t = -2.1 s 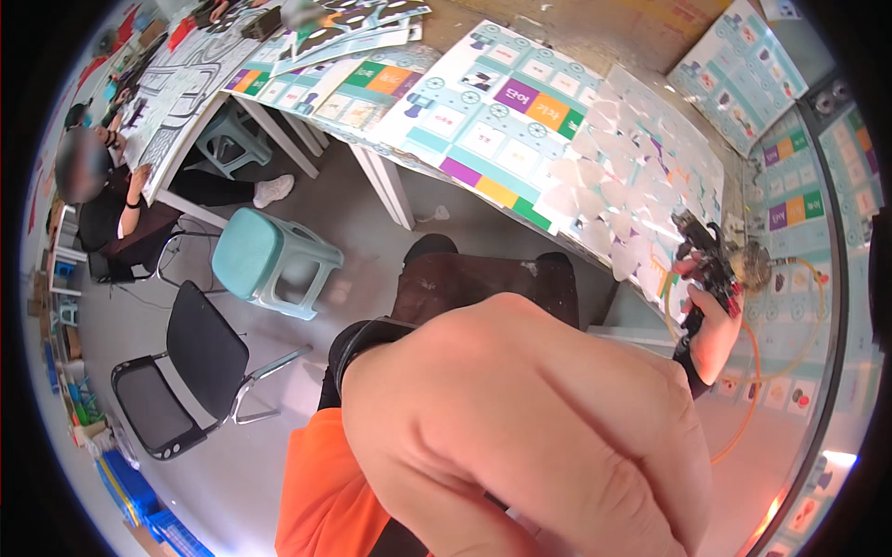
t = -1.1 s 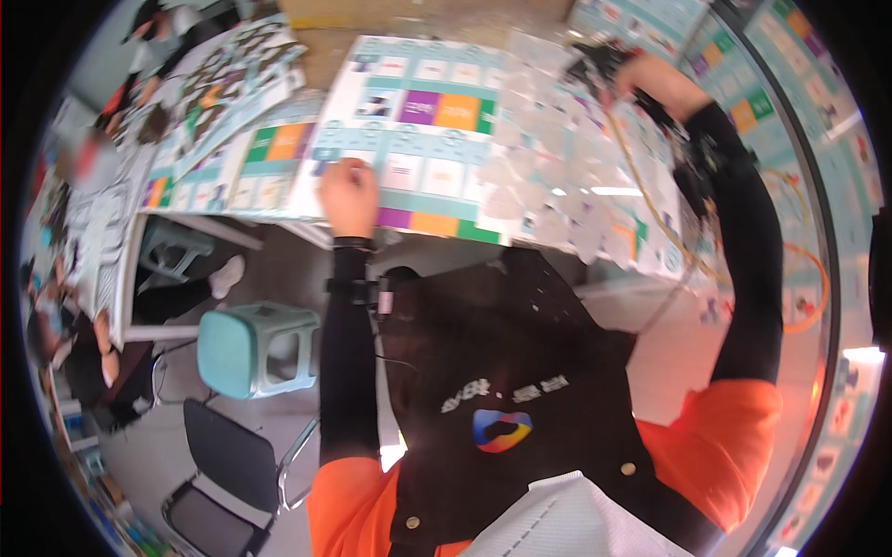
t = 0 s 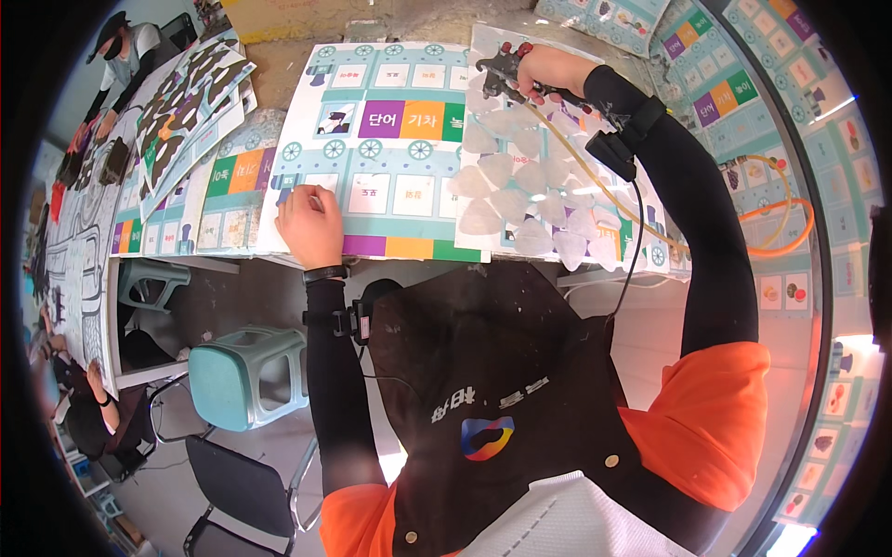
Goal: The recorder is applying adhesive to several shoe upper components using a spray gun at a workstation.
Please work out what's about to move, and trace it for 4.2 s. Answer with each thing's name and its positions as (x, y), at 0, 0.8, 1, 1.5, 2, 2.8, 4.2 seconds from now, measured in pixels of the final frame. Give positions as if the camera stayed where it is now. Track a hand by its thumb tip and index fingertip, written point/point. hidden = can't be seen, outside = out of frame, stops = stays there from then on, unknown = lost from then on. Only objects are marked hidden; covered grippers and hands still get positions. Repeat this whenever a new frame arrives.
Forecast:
black spray gun with hoses: (509, 71) (515, 72) (506, 71) (516, 49) (512, 50) (526, 50) (549, 67)
right hand: (523, 86)/(527, 92) (532, 86)/(534, 90) (526, 90)/(525, 93) (528, 67)/(532, 71) (527, 66)/(531, 71) (542, 65)/(544, 70) (567, 82)/(570, 88)

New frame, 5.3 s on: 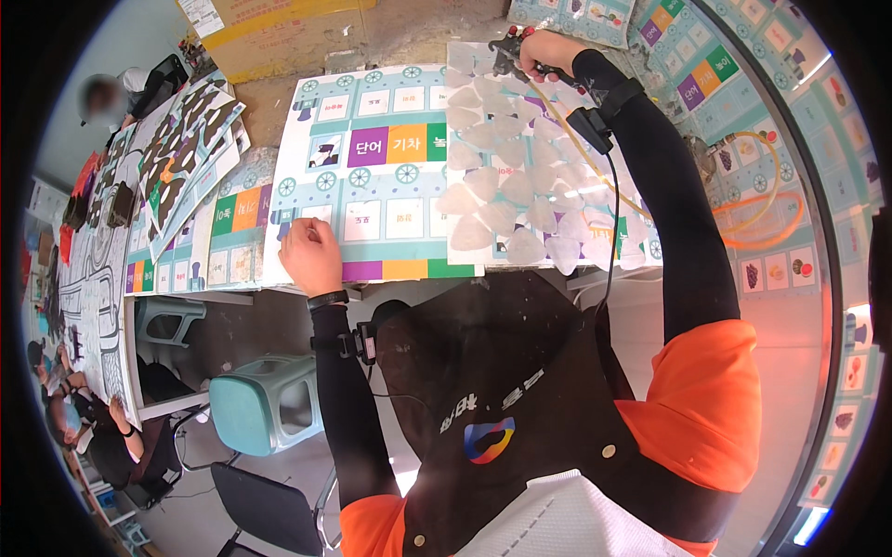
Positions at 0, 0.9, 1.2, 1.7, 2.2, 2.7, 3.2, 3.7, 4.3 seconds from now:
black spray gun with hoses: (513, 54) (539, 60) (534, 63) (538, 56) (523, 33) (527, 36) (532, 36) (551, 34) (544, 15)
right hand: (526, 67)/(532, 72) (553, 71)/(558, 75) (549, 74)/(553, 78) (550, 66)/(554, 71) (537, 47)/(539, 49) (540, 47)/(544, 51) (545, 48)/(550, 52) (559, 48)/(564, 51) (551, 30)/(551, 31)

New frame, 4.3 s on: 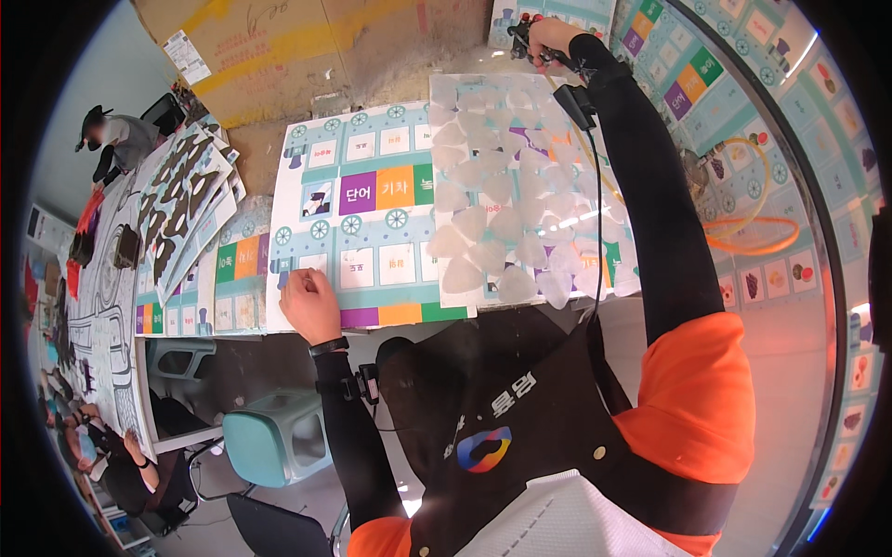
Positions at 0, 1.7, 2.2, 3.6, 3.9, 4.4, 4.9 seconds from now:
black spray gun with hoses: (525, 39) (491, 41) (480, 43) (480, 65) (482, 64) (489, 61) (469, 59)
right hand: (534, 54)/(534, 55) (497, 53)/(499, 57) (492, 58)/(496, 61) (494, 75)/(499, 79) (496, 75)/(499, 79) (502, 74)/(507, 78) (484, 73)/(487, 76)

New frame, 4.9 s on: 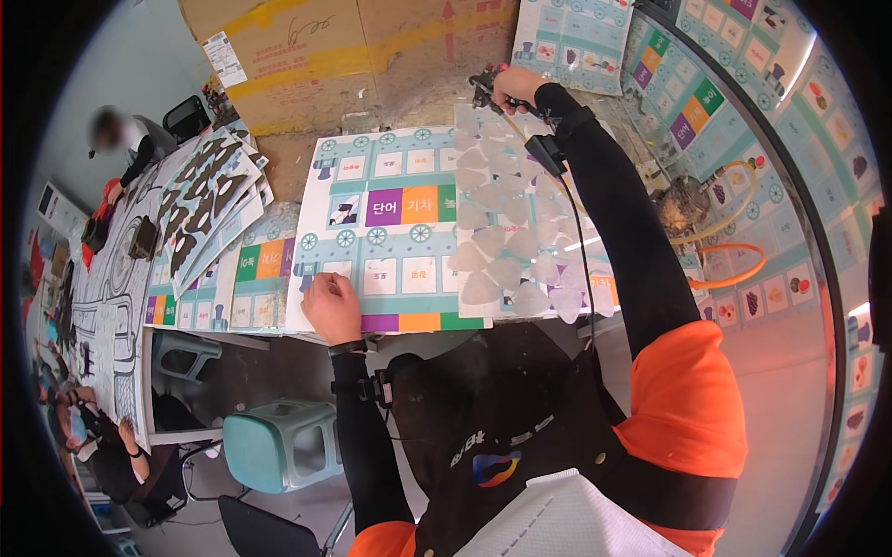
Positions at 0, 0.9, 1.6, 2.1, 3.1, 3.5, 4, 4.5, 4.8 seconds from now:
black spray gun with hoses: (489, 89) (487, 96) (482, 107) (481, 108) (483, 78) (484, 82) (675, 150) (689, 255) (683, 244)
left hand: (336, 278)/(336, 284) (336, 277)/(337, 285) (337, 277)/(337, 283) (337, 277)/(337, 283) (337, 277)/(337, 285) (336, 278)/(337, 286) (331, 276)/(331, 284) (317, 294)/(317, 299) (355, 362)/(355, 365)
right hand: (503, 103)/(505, 106) (501, 107)/(504, 110) (496, 116)/(498, 120) (494, 115)/(497, 118) (490, 92)/(495, 95) (493, 93)/(497, 98) (673, 182)/(661, 153) (687, 280)/(696, 260) (674, 271)/(690, 254)

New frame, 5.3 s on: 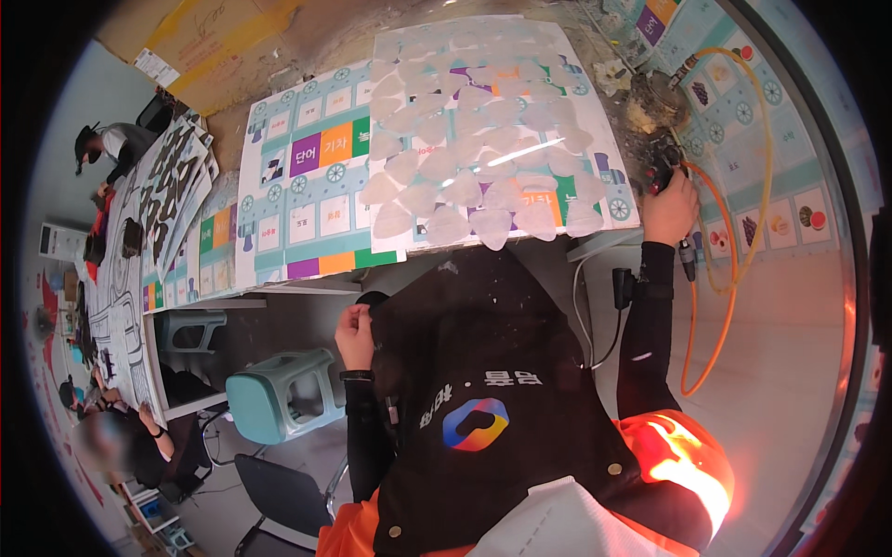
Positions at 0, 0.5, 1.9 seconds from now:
left hand: (361, 309)/(365, 309) (438, 290)/(439, 276) (446, 272)/(469, 246)

